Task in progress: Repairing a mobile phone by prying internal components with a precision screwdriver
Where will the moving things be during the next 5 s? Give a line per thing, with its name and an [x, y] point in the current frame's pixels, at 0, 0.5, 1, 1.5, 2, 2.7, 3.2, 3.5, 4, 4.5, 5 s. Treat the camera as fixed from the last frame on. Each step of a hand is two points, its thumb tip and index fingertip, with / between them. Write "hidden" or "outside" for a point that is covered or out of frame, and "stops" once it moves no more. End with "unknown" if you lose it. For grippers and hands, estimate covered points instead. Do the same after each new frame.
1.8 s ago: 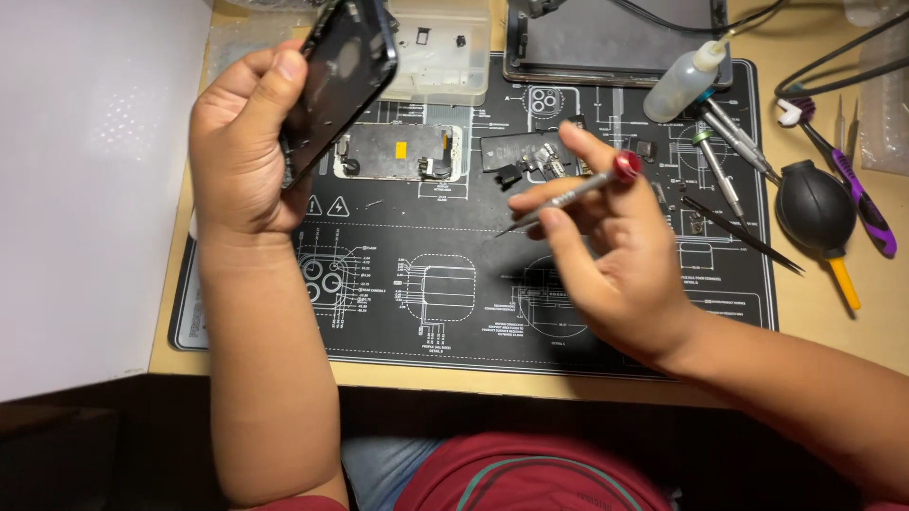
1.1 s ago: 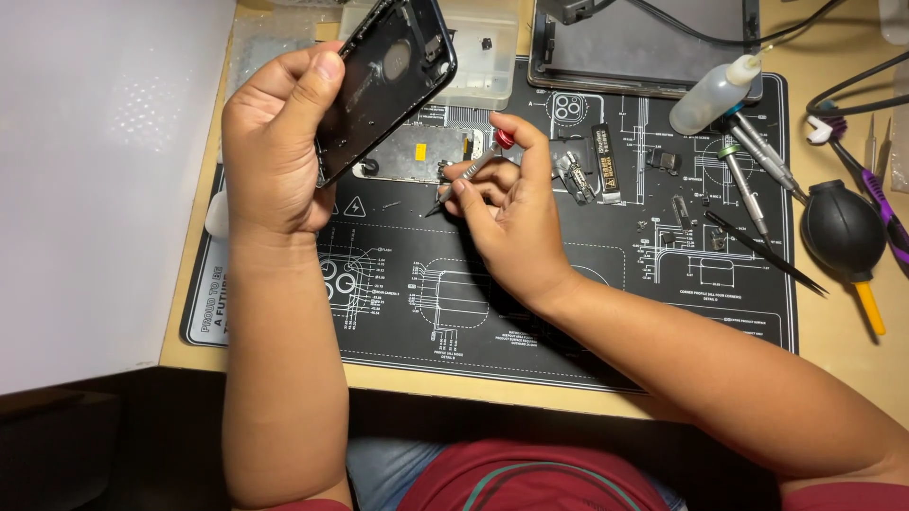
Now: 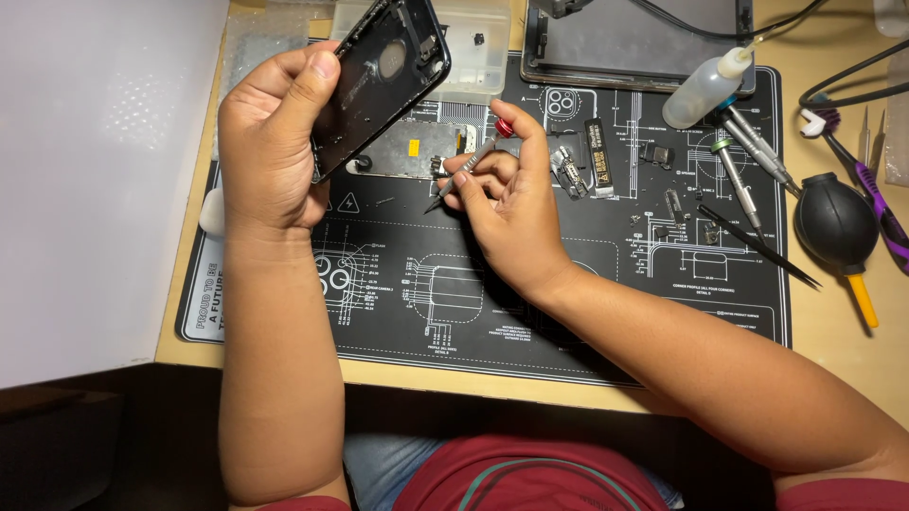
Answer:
black phone rear housing: [378, 85] [382, 86] [385, 87] [388, 88] [388, 88] [385, 89] [386, 89] [385, 89] [392, 101] [427, 132] [511, 189]
silver precision screwdriver with red cap: [470, 165] [469, 166] [468, 167] [468, 168] [467, 167] [472, 164] [472, 165] [474, 163] [555, 128] [636, 123] [583, 215]
left hand: [328, 60]/[339, 53] [334, 61]/[343, 53] [338, 62]/[348, 55] [341, 65]/[348, 55] [345, 66]/[351, 57] [340, 65]/[350, 58] [340, 65]/[350, 58] [341, 64]/[346, 57] [357, 79]/[363, 75] [399, 106]/[408, 105] [487, 155]/[504, 149]
right hand: [459, 177]/[491, 111] [453, 177]/[492, 111] [452, 177]/[487, 114] [452, 176]/[489, 111] [452, 177]/[486, 113] [464, 173]/[494, 108] [464, 172]/[497, 107] [465, 169]/[500, 105] [550, 127]/[551, 114] [634, 134]/[649, 123] [579, 218]/[586, 200]

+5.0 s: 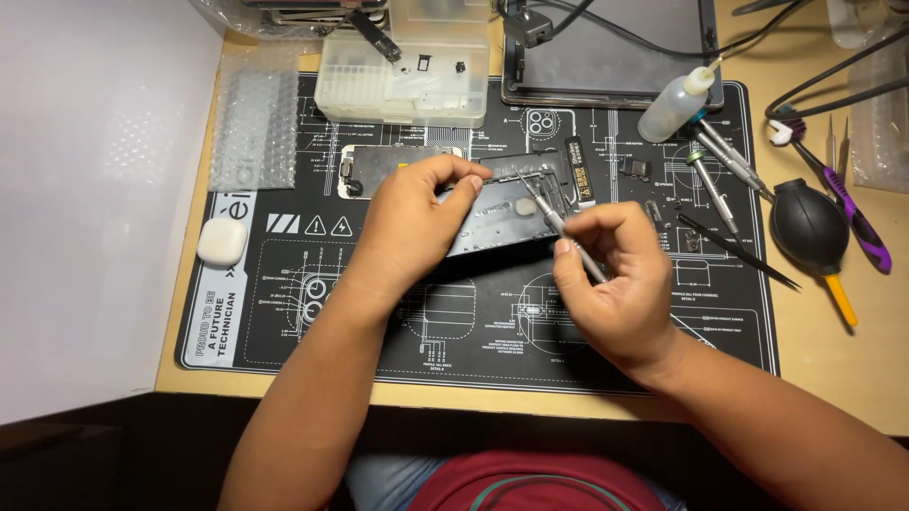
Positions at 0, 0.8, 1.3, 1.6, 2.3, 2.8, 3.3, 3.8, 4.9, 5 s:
black phone rear housing: [497, 213] [508, 214] [508, 212] [508, 213] [507, 212] [508, 213] [513, 213] [521, 214] stops
silver precision screwdriver with red cap: [567, 236] [535, 218] [533, 217] [533, 217] [533, 217] [533, 217] [535, 218] [538, 217] [559, 234] [556, 229]
left hand: [473, 181]/[489, 175] [480, 185]/[494, 182] [482, 183]/[494, 182] [480, 185]/[493, 184] [480, 184]/[493, 183] [480, 187]/[493, 182] [486, 186]/[499, 182] [487, 190]/[503, 184] stops
right hand: [563, 239]/[568, 221] [555, 242]/[529, 210] [555, 243]/[530, 209] [555, 240]/[530, 207] [552, 243]/[528, 207] [551, 243]/[527, 207] [548, 239]/[525, 206] [550, 237]/[527, 207] [550, 228]/[548, 213] [563, 224]/[550, 204]

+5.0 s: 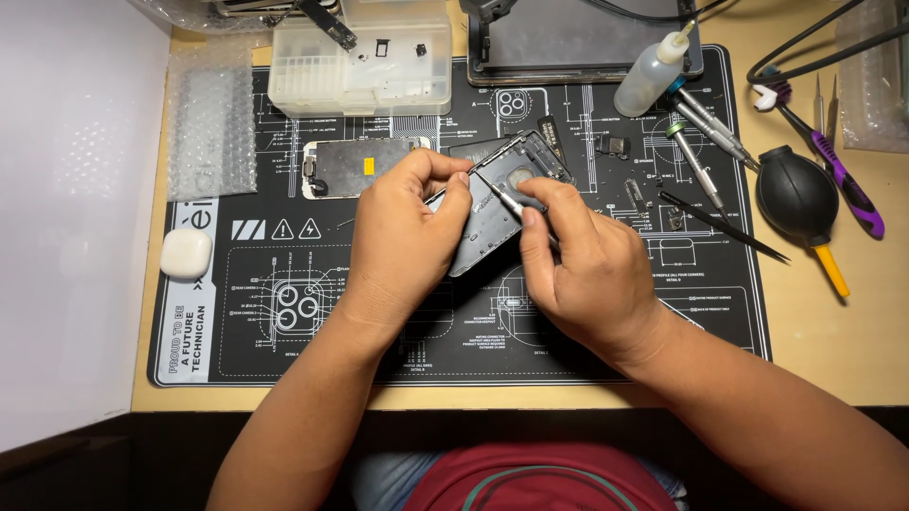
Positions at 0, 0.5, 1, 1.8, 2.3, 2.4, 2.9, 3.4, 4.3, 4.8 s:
black phone rear housing: [494, 203] [497, 204] [498, 203] [502, 206] [503, 205] [501, 207] [482, 186] [271, 102] [245, 95] [251, 99]
silver precision screwdriver with red cap: [525, 219] [529, 220] [539, 222] [541, 228] [537, 226] [534, 223] [534, 227] [499, 262] [419, 178] [401, 180]
left hand: [456, 184]/[474, 173] [460, 187]/[478, 173] [460, 186]/[478, 171] [460, 185]/[481, 171] [463, 188]/[483, 173] [462, 187]/[482, 173] [436, 169]/[448, 148] [228, 103]/[232, 72] [207, 122]/[202, 67] [213, 120]/[203, 64]
right hand: [532, 213]/[517, 192] [536, 214]/[525, 191] [525, 215]/[532, 175] [529, 225]/[539, 187] [533, 221]/[535, 197] [531, 217]/[529, 197] [525, 226]/[522, 212] [501, 276]/[493, 262] [407, 192]/[444, 117] [398, 187]/[423, 135]

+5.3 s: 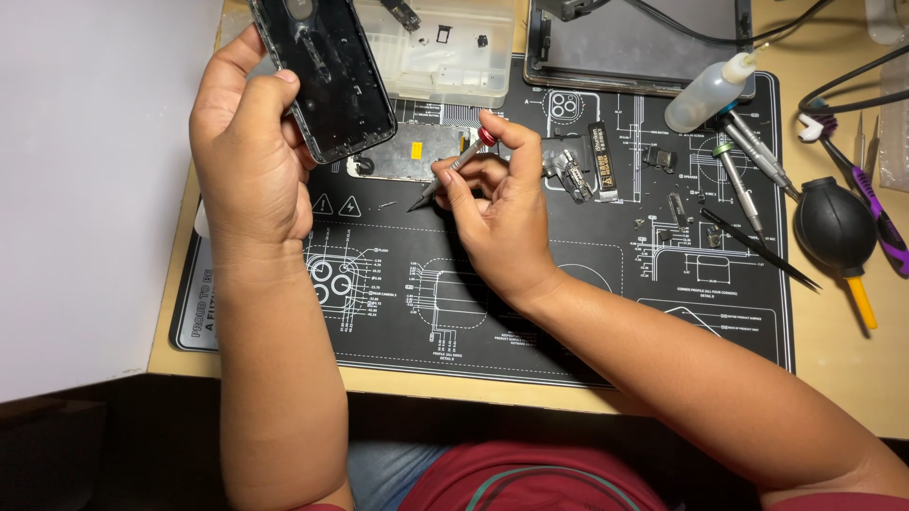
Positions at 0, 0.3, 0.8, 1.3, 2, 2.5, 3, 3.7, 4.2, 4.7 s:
black phone rear housing: [327, 65] [325, 65] [327, 65] [327, 66] [399, 98] [462, 153] [476, 155] stops
silver precision screwdriver with red cap: [453, 168] [457, 176] [464, 173] [464, 174] [633, 132] [594, 161] [572, 151] [552, 156] [549, 156] [543, 153]
left hand: [288, 83]/[284, 26] [287, 85]/[281, 28] [288, 85]/[282, 28] [290, 84]/[283, 30] [374, 120]/[363, 57] [429, 159]/[436, 101] [447, 155]/[449, 110] [452, 158]/[453, 115] stops
right hand: [447, 177]/[481, 126] [452, 177]/[490, 126] [457, 175]/[494, 126] [456, 175]/[492, 127] [619, 129]/[758, 80] [580, 164]/[705, 110] [555, 151]/[664, 90] [539, 153]/[637, 94] [533, 155]/[625, 95] [553, 151]/[621, 94]

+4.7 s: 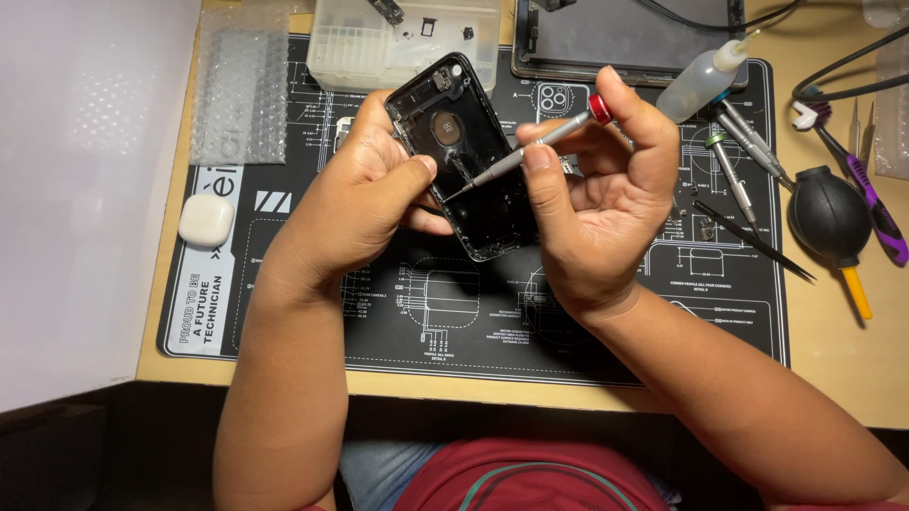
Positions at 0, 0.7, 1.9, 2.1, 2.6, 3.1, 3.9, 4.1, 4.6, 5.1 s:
black phone rear housing: [463, 156] [469, 155] [465, 148] [462, 145] [462, 145] [465, 147] [490, 275] [485, 269] [479, 259] [494, 262]
silver precision screwdriver with red cap: [528, 150] [531, 149] [531, 151] [527, 158] [536, 157] [531, 156] [678, 164] [636, 201] [539, 245] [535, 241]
left hand: [439, 156]/[439, 111] [440, 158]/[436, 114] [440, 152]/[436, 108] [437, 151]/[432, 102] [439, 151]/[433, 104] [442, 151]/[434, 114] [494, 245]/[526, 226] [491, 237]/[501, 224] [481, 226]/[483, 207] [362, 207]/[357, 207]
right hand: [539, 148]/[606, 88] [551, 140]/[599, 84] [533, 146]/[604, 91] [531, 155]/[605, 106] [553, 163]/[617, 106] [527, 160]/[610, 108] [682, 180]/[825, 98] [615, 210]/[674, 168] [519, 229]/[526, 223] [520, 235]/[525, 230]

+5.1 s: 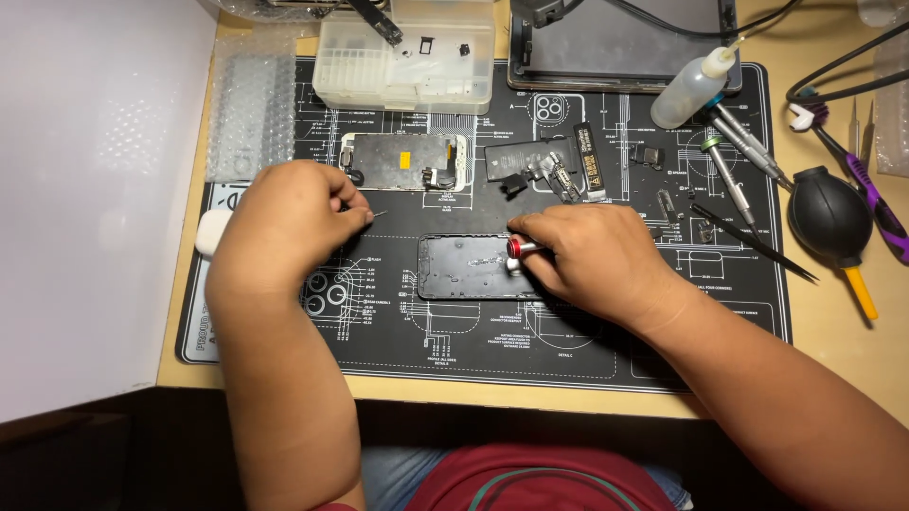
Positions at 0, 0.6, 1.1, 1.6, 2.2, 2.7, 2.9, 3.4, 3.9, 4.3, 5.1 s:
silver precision screwdriver with red cap: [533, 247] [539, 242] [558, 226] [579, 229] [611, 276] [617, 266] [611, 262] [559, 221] [532, 231] [509, 235] [478, 235]
tiny thin metal clip: [379, 214] [441, 220] [507, 227] [523, 220] [542, 238] [553, 242] [553, 238] hidden hidden hidden hidden
left hand: [365, 218]/[361, 218] [383, 208]/[372, 215] [502, 239]/[501, 216] [505, 229]/[506, 216] [544, 239]/[527, 232] [559, 244]/[549, 233] [558, 243]/[554, 229] [412, 228]/[423, 231] [444, 236]/[440, 235] [448, 235]/[436, 237] [452, 235]/[436, 236]
right hand: [518, 242]/[522, 236] [518, 230]/[515, 225] [517, 226]/[503, 224] [527, 227]/[528, 223] [550, 250]/[555, 236] [557, 240]/[559, 228] [555, 239]/[557, 227] [553, 220]/[532, 206] [519, 232]/[515, 223] [501, 236]/[503, 232] [486, 229]/[493, 234]

